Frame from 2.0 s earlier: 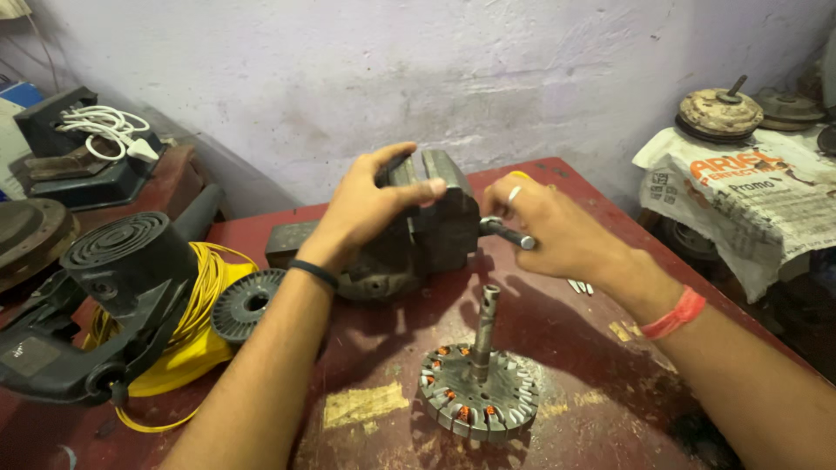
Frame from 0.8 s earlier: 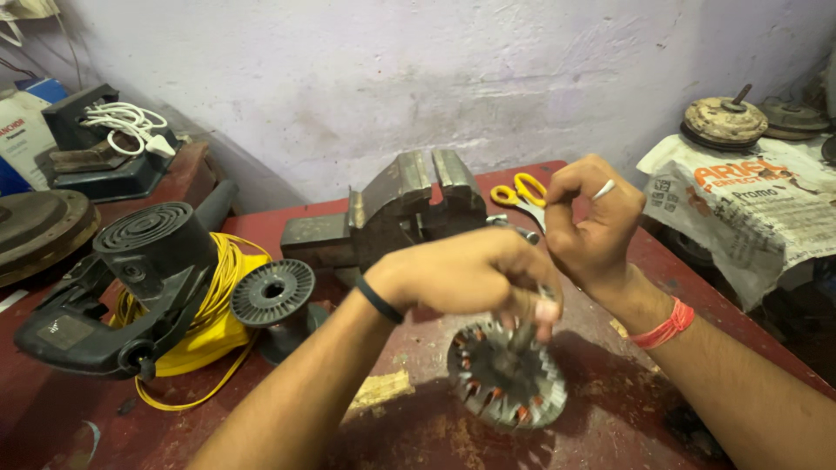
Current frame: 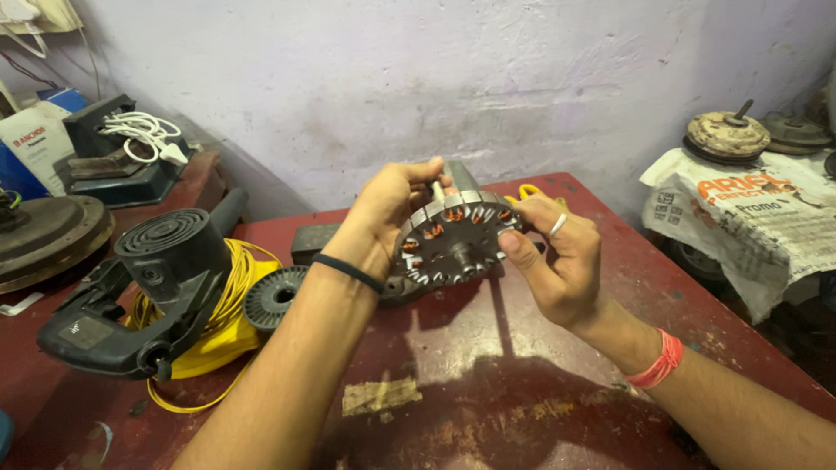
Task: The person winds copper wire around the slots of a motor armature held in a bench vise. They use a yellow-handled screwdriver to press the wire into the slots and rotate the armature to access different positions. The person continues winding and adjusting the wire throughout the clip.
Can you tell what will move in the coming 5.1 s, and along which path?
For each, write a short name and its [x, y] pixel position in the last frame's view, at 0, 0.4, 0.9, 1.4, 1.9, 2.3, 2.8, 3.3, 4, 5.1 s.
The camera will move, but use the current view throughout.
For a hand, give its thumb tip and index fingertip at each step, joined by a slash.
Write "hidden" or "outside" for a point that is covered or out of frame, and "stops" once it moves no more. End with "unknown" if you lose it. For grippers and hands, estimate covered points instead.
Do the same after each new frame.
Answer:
round slotted motor armature with copper coils: [457, 240] [448, 232] [454, 247] [452, 274] [451, 277] [450, 278] [450, 265] [444, 253] stops
steel bench vise handle: [522, 242] [522, 242] [522, 242] [522, 242] [522, 242] [522, 242] [522, 242] [521, 242] [511, 199] [487, 202]
left hand: [439, 159]/[445, 178] [427, 158]/[438, 177] [440, 148]/[463, 167] [414, 193]/[484, 237] [386, 228]/[489, 266] [420, 243]/[481, 269] [438, 220]/[480, 254] [428, 201]/[483, 246] [434, 205]/[477, 236] [437, 205]/[481, 243]
right hand: [503, 233]/[494, 216] [485, 250]/[478, 209] [477, 265]/[476, 243] [470, 279]/[480, 260] [474, 278]/[479, 265] [477, 283]/[500, 268] [477, 273]/[493, 240] [545, 279]/[520, 248] [522, 199]/[495, 220] [497, 212]/[496, 191]

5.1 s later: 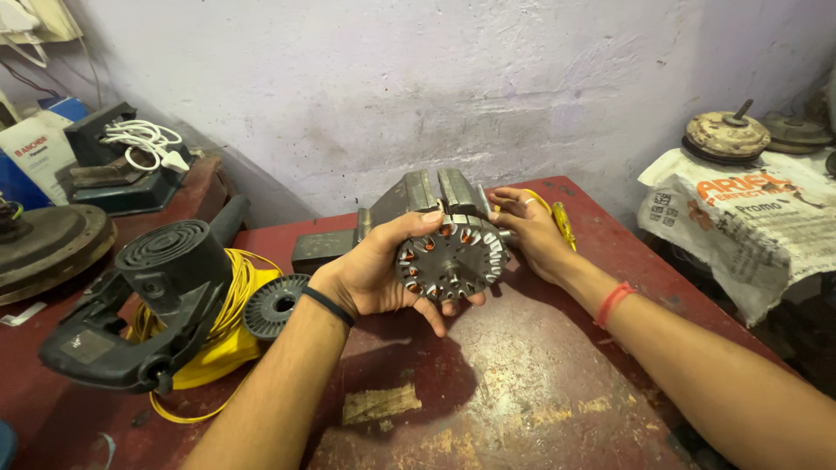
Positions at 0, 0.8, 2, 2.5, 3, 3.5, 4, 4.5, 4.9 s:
steel bench vise handle: [486, 206] [522, 297] [496, 177] [496, 224] [494, 217] [507, 226] [503, 229] [526, 274] [525, 273]
right hand: [496, 216]/[495, 195] [511, 208]/[505, 200] [493, 191]/[495, 198] [497, 222]/[481, 192] [490, 217]/[476, 195] [494, 215]/[479, 211] [497, 211]/[488, 190] [504, 207]/[499, 209] [513, 253]/[492, 211]

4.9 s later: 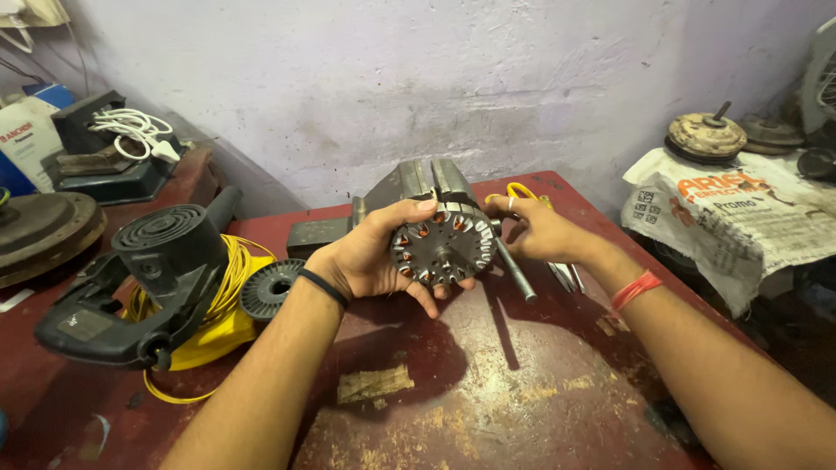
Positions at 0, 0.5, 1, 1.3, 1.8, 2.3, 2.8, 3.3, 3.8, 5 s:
steel bench vise handle: [513, 265] [506, 181] [474, 185] [483, 208] [497, 245] [499, 240] [510, 277] [511, 270] [478, 168] [499, 253]
right hand: [502, 246]/[482, 204] [497, 203]/[488, 215] [480, 194]/[478, 207] [481, 203]/[478, 200] [483, 208]/[479, 220] [492, 215]/[473, 201] [501, 221]/[485, 206] [513, 267]/[489, 220] [484, 182]/[493, 222] [488, 200]/[482, 183]

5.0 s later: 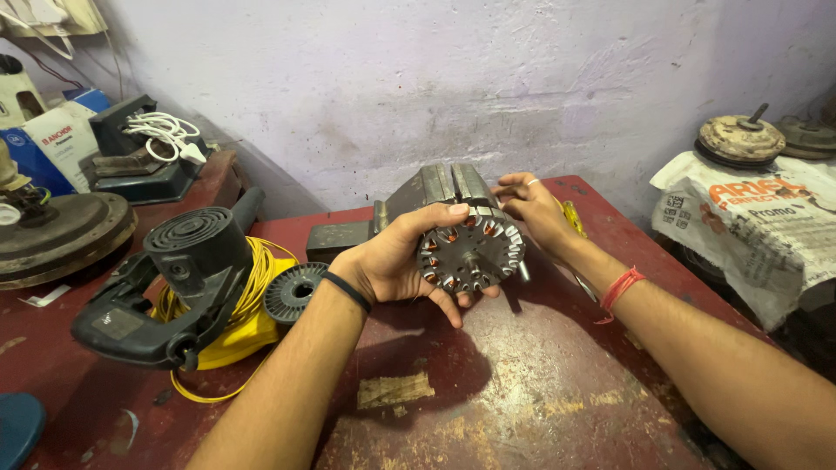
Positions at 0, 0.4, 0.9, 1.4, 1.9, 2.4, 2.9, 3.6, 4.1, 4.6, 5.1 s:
steel bench vise handle: [520, 258] [530, 296] [532, 298] [527, 188] [506, 162] [504, 163] [505, 190] [498, 196] [495, 199] [508, 210] [507, 192]
left hand: [461, 206]/[497, 241] [460, 207]/[497, 244] [459, 206]/[499, 235] [458, 203]/[500, 241] [457, 204]/[497, 241] [454, 205]/[494, 240] [453, 207]/[494, 243] [433, 161]/[418, 227] [483, 176]/[458, 176] [479, 177]/[458, 185] [481, 168]/[461, 176]
right hand: [509, 205]/[503, 187] [527, 237]/[508, 216] [542, 319]/[512, 274] [511, 204]/[507, 212] [506, 175]/[510, 223] [498, 176]/[505, 152] [498, 168]/[497, 169] [495, 165]/[492, 174] [493, 163]/[490, 163] [495, 130]/[485, 134] [456, 127]/[472, 124]

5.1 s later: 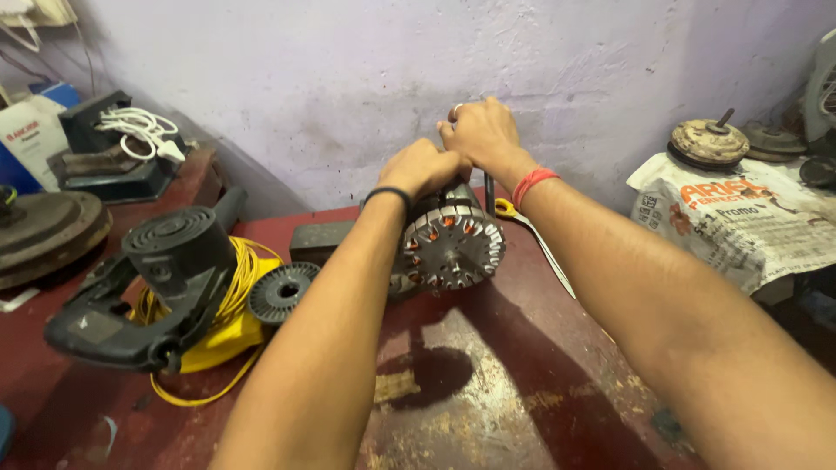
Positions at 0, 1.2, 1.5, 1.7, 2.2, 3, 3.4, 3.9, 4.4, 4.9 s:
steel bench vise handle: [490, 192] [483, 198] [482, 196] [480, 198] [488, 219] [511, 274] stops
left hand: [464, 169]/[445, 177] [466, 179]/[443, 179] [465, 181]/[449, 179] [463, 179]/[455, 172] [458, 180]/[437, 183] [433, 161]/[437, 163] [421, 171]/[429, 163] [386, 227]/[368, 240] [439, 270]/[386, 276] [432, 310]/[429, 303]
right hand: [440, 128]/[455, 125] [433, 147]/[453, 144] [437, 140]/[448, 141] [431, 142]/[442, 139] [458, 148]/[460, 173] [476, 188]/[476, 184] [503, 173]/[495, 179] [482, 219]/[462, 216] [473, 246]/[464, 243] [500, 284]/[483, 282]

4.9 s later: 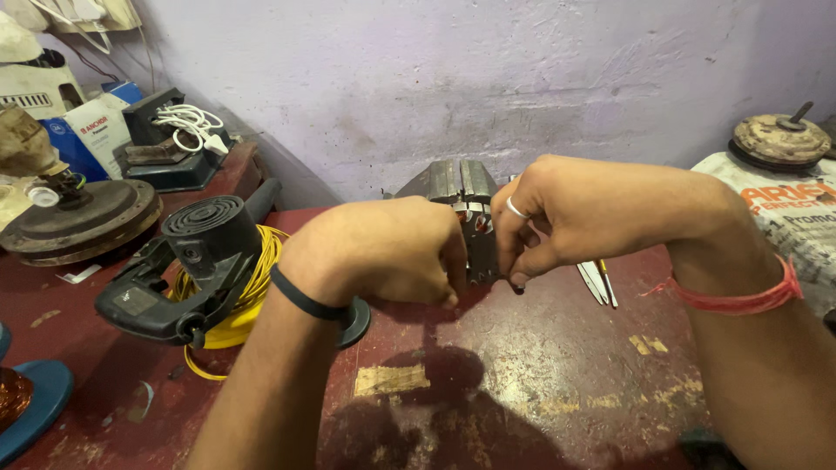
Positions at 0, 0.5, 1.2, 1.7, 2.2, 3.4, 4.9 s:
left hand: [446, 307]/[445, 300] [467, 243]/[468, 231] [469, 263]/[485, 238] [470, 257]/[479, 245] [478, 251]/[450, 269] [443, 287]/[438, 306] [358, 297]/[319, 261]
right hand: [520, 285]/[503, 281] [506, 253]/[493, 249] [507, 238]/[494, 226] [510, 210]/[503, 209] [503, 204]/[501, 210] [489, 200]/[475, 204] [443, 365]/[447, 351]

